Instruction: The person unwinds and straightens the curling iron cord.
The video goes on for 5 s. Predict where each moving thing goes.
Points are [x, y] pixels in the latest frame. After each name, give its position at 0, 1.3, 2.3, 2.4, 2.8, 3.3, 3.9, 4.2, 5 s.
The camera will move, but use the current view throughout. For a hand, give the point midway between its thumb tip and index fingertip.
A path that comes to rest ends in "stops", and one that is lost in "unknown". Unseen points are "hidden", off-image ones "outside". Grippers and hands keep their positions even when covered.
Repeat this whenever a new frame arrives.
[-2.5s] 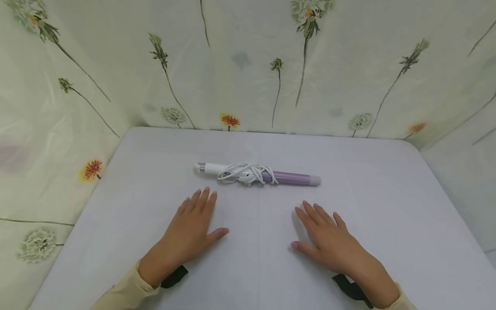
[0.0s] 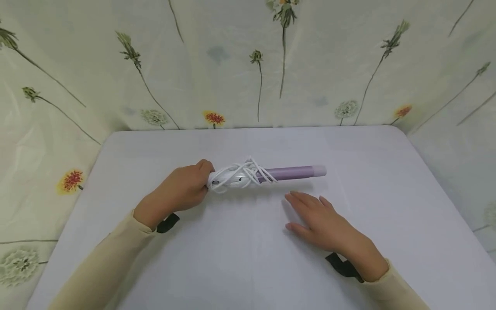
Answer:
white and purple curling iron with cord: [252, 177] [265, 215] [258, 203] [256, 199] [254, 194] [254, 201] [251, 191] [251, 190] [255, 195]
left hand: [220, 179] [224, 212] [219, 205] [217, 203] stops
right hand: [296, 209] [289, 192] [353, 205] [349, 211] [346, 217] [338, 178] [342, 202] [338, 225] [324, 233]

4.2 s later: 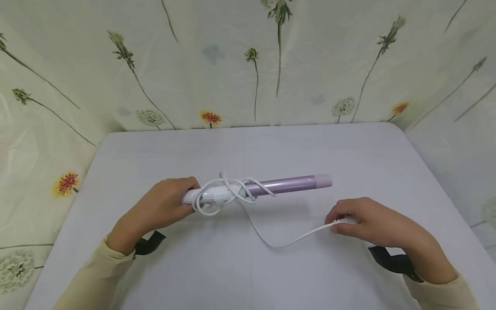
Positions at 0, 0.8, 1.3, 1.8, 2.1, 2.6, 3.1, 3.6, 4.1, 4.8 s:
white and purple curling iron with cord: [248, 190] [253, 195] [254, 197] [252, 200] [253, 198] [252, 202] [247, 202] [243, 195] [240, 188] [243, 191]
left hand: [211, 199] [213, 202] [215, 203] [212, 206] [213, 205] [213, 208] [209, 207] [206, 204] stops
right hand: [336, 224] [322, 231] [290, 235] [280, 216] [292, 191] [315, 167] [345, 165] [341, 197] [336, 201] [332, 206]

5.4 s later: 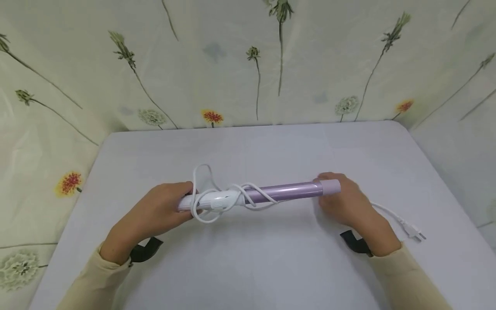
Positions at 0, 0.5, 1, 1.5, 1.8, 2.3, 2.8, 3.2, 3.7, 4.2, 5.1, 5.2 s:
white and purple curling iron with cord: [250, 196] [254, 201] [253, 210] [247, 202] [242, 195] [239, 191] [238, 189] [242, 195] [245, 199] [246, 205] stops
left hand: [208, 204] [214, 206] [215, 214] [209, 209] [206, 205] [204, 203] [201, 204] [204, 206] [206, 208] [206, 212] stops
right hand: [321, 189] [272, 202] [295, 170] [328, 171] [325, 204] [321, 215] [330, 176] [327, 173] [261, 186] [241, 193] [310, 167] [314, 168]

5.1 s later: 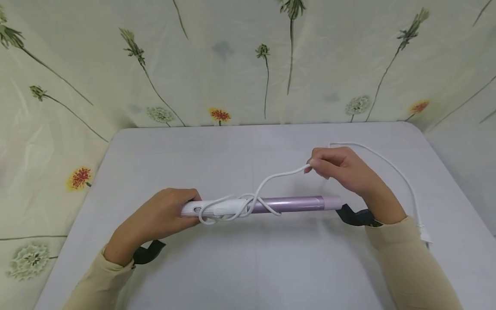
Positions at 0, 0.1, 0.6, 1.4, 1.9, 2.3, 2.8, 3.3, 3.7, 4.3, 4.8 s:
white and purple curling iron with cord: [253, 206] [252, 206] [246, 196] [242, 184] [234, 178] [232, 176] [249, 186] [252, 198] [251, 203] [247, 202] [241, 186]
left hand: [212, 213] [212, 212] [208, 207] [205, 203] [201, 202] [200, 200] [213, 204] [214, 212] [213, 215] [208, 213] [206, 206]
right hand: [319, 168] [323, 170] [337, 180] [332, 194] [342, 166] [331, 164] [243, 198] [243, 172] [286, 161] [295, 199] [302, 218]

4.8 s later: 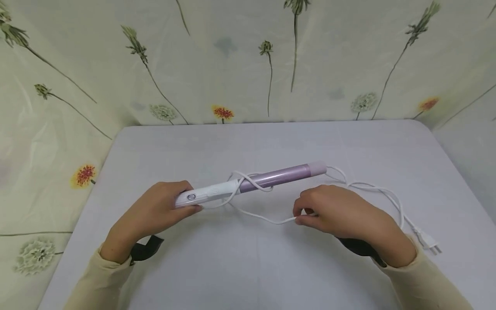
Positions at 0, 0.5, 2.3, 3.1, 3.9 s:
white and purple curling iron with cord: [243, 185] [236, 192] [221, 189] [197, 164] [204, 158]
left hand: [208, 205] [202, 210] [192, 211] [180, 191] [188, 176]
right hand: [304, 218] [314, 178] [363, 145] unknown

